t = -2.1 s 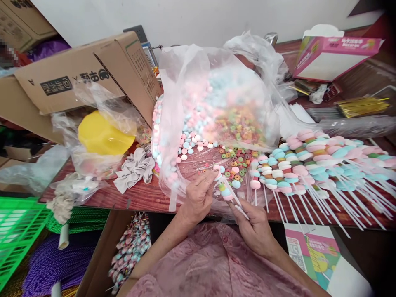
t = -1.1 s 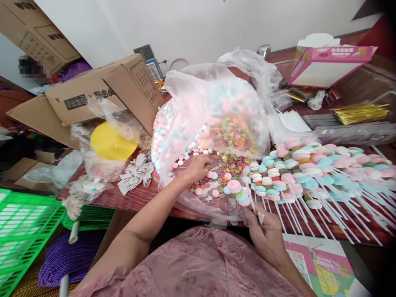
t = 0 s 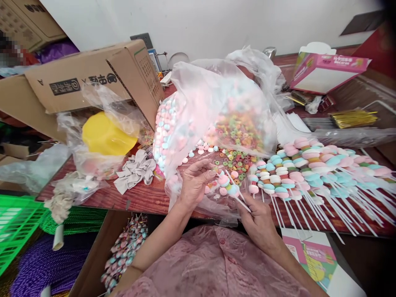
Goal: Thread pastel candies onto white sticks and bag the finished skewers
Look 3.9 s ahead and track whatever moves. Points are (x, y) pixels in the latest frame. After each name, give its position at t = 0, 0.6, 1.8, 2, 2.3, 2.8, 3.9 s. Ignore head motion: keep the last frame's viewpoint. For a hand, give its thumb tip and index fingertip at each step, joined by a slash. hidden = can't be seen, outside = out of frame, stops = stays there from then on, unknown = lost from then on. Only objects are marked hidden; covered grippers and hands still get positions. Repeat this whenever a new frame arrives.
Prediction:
pastel candy skewer: (231, 188) (229, 188) (251, 185) (255, 185) (251, 187) (241, 192) (232, 196)
bunch of white sticks: (243, 202) (240, 199) (268, 198) (271, 198) (267, 199) (254, 202) (246, 211)
left hand: (217, 174)/(209, 162) (221, 176)/(206, 154) (207, 192)/(211, 188) (203, 188)/(211, 182) (220, 175)/(221, 173) (190, 165)/(195, 166) (191, 168)/(194, 172)
right hand: (238, 203)/(227, 196) (233, 200)/(224, 202) (255, 199)/(252, 204) (257, 200)/(256, 207) (254, 202)/(253, 209) (246, 206)/(244, 210) (237, 208)/(232, 209)

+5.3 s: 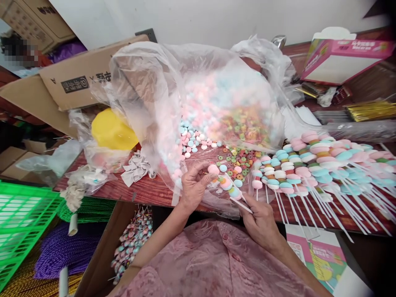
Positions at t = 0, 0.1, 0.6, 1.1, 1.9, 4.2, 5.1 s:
bunch of white sticks: (241, 205) (240, 205) (235, 209) (238, 196) (233, 200) (307, 207) (238, 186)
left hand: (217, 176)/(210, 164) (217, 176)/(212, 167) (214, 179)/(221, 175) (216, 179)/(216, 166) (210, 167)/(211, 159) (183, 146)/(174, 137) (191, 151)/(193, 143)
right hand: (242, 204)/(235, 207) (244, 204)/(236, 210) (236, 204)/(225, 199) (236, 201)/(229, 202) (235, 198)/(229, 204) (281, 198)/(266, 189) (234, 191)/(224, 183)

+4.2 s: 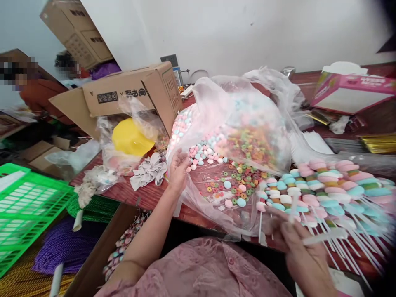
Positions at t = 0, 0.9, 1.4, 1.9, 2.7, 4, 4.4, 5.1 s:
pastel candy skewer: hidden hidden (256, 192) (236, 194) (231, 201) (236, 207) (257, 203) (250, 207)
bunch of white sticks: (312, 238) (241, 205) (264, 211) (251, 208) (250, 215) (255, 217) (282, 224) (277, 226)
left hand: (191, 158)/(184, 149) (198, 163)/(201, 156) (200, 169)/(205, 162) (219, 179)/(216, 172) (219, 186)/(215, 178) (230, 209)/(240, 204) (232, 173)/(232, 177) (228, 174)/(229, 176)
right hand: (284, 225)/(270, 213) (236, 210)/(228, 200) (249, 204)/(241, 198) (241, 210)/(238, 208) (234, 215)/(233, 217) (236, 211)/(236, 221) (256, 212)/(254, 221) (251, 219)/(247, 226)

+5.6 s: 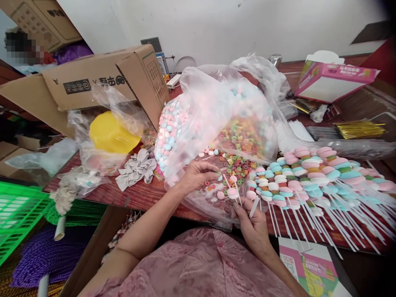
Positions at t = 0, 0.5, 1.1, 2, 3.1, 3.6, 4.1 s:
pastel candy skewer: (233, 193) (221, 198) (231, 202) (241, 199) (234, 202) (232, 199) (236, 200)
bunch of white sticks: (253, 207) (235, 209) (251, 216) (264, 212) (260, 218) (257, 213) (260, 215)
left hand: (221, 175)/(220, 172) (214, 185)/(217, 184) (234, 198)/(223, 169) (212, 166)/(215, 168) (210, 166)/(212, 166) (202, 163)/(205, 163) (204, 167)/(201, 169)
right hand: (236, 204)/(236, 217) (227, 209)/(224, 213) (231, 211)/(233, 224) (242, 209)/(241, 221) (237, 211)/(235, 220) (233, 209)/(230, 217) (237, 209)/(235, 218)

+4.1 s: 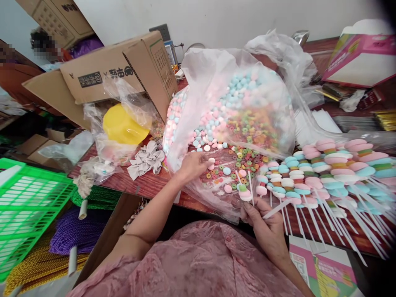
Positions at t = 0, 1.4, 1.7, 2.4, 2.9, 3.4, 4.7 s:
pastel candy skewer: (245, 194) (233, 194) (231, 195) (231, 193) (234, 189) (233, 192) (259, 186)
bunch of white sticks: (271, 211) (252, 204) (249, 207) (246, 206) (246, 203) (247, 206) (288, 211)
pink round candy: (211, 162) (218, 173) (217, 173) (218, 176) (221, 173) (222, 179) hidden
left hand: (211, 160)/(209, 161) (222, 179)/(221, 169) (220, 179)/(217, 169) (223, 180)/(220, 176) (224, 182)/(222, 164) (225, 188)/(225, 176) (232, 173)/(234, 178)
right hand: (245, 203)/(243, 213) (236, 203)/(237, 216) (235, 205)/(237, 217) (237, 207)/(235, 212) (240, 205)/(233, 203) (239, 205)/(234, 210) (261, 200)/(259, 211)

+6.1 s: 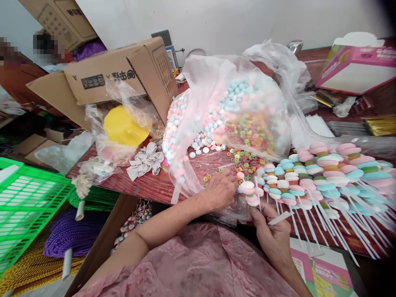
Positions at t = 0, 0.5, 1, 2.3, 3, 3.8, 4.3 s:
pastel candy skewer: (250, 194) (236, 192) (233, 192) (225, 190) (234, 189) (237, 190) (234, 188)
bunch of white sticks: (277, 219) (258, 213) (251, 212) (241, 207) (260, 209) (265, 209) (258, 210)
left hand: (231, 193)/(234, 192) (221, 175)/(219, 166) (220, 177)/(219, 172) (223, 179)/(225, 174) (221, 173)/(226, 170) (206, 152)/(209, 156) (220, 173)/(217, 163)
right hand: (252, 209)/(251, 218) (241, 206)/(237, 209) (240, 209)/(235, 209) (232, 206)/(225, 200) (237, 202)/(238, 212) (241, 204)/(242, 216) (242, 205)/(237, 207)

